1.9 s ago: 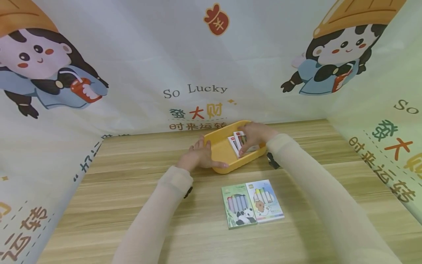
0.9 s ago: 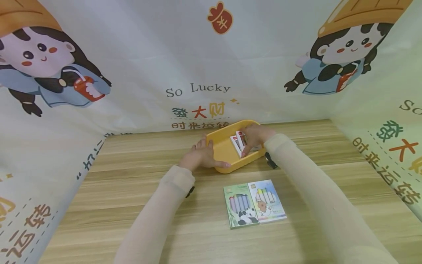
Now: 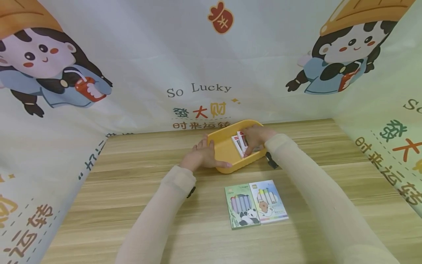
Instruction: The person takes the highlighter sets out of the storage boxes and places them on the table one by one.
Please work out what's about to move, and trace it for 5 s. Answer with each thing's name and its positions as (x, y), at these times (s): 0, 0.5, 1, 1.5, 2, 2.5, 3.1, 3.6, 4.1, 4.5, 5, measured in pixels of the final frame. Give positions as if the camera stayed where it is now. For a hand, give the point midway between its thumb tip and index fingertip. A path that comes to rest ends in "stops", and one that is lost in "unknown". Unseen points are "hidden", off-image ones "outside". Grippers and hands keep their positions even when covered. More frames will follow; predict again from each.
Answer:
white highlighter box with red logo: (250, 141) (250, 141) (251, 140) (250, 139) (249, 137) (250, 135) (252, 135) (257, 136) (262, 140) (268, 143) (271, 145)
right hand: (234, 143) (234, 143) (233, 142) (232, 138) (231, 136) (231, 133) (232, 135) (237, 135) (242, 139) (247, 141) (250, 143)

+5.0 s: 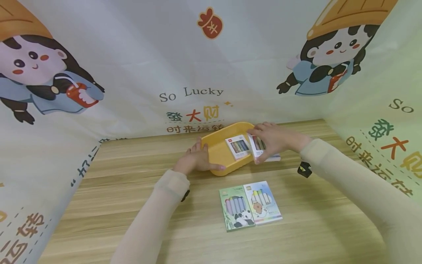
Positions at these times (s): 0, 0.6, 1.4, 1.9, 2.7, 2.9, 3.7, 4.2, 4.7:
white highlighter box with red logo: (264, 147) (272, 150) (279, 155) (283, 162) (285, 168) (285, 171) (287, 179) (288, 187) (288, 192)
right hand: (243, 145) (250, 147) (258, 153) (261, 159) (262, 164) (262, 167) (265, 175) (265, 182) (265, 188)

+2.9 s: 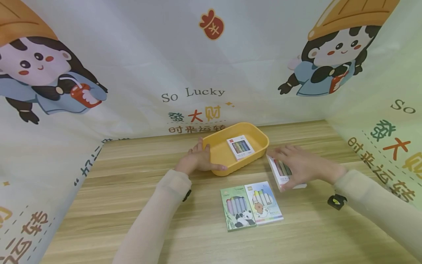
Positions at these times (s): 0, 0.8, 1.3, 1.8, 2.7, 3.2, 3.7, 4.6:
white highlighter box with red logo: (286, 171) (288, 179) (290, 187) (289, 192) (289, 196) stops
right hand: (263, 167) (266, 176) (266, 183) (266, 189) (267, 192) stops

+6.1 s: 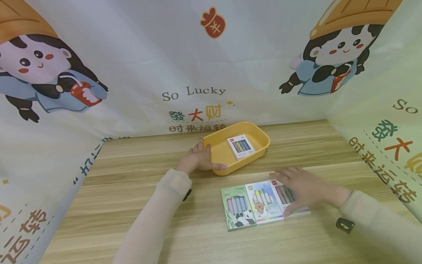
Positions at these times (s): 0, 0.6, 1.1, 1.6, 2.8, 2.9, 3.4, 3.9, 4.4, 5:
right hand: (266, 189) (264, 174) (255, 158) (246, 146) (233, 140) (232, 140) (230, 141) (230, 143) (228, 145) (227, 146)

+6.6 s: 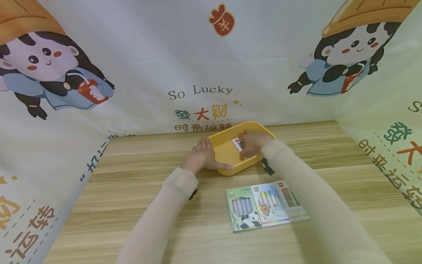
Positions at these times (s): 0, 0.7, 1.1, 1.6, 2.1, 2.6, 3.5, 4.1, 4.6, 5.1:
white highlighter box with red logo: (247, 147) (247, 148) (247, 147) (247, 143) (248, 141) (250, 136) (264, 136) (272, 138) (285, 144) (292, 145)
right hand: (233, 147) (234, 148) (234, 148) (233, 141) (233, 139) (235, 134) (246, 131) (252, 132) (263, 137) (268, 138)

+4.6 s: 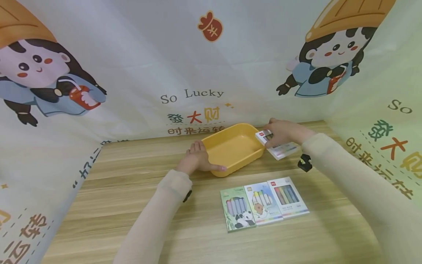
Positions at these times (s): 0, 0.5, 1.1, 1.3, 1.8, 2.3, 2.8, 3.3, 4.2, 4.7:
white highlighter box with red logo: (276, 144) (282, 145) (296, 150) (299, 151) (302, 156) (308, 166) (311, 170) (312, 180) (313, 190) hidden
right hand: (254, 138) (259, 139) (272, 142) (274, 143) (277, 147) (283, 155) (285, 159) (287, 167) (288, 177) unknown

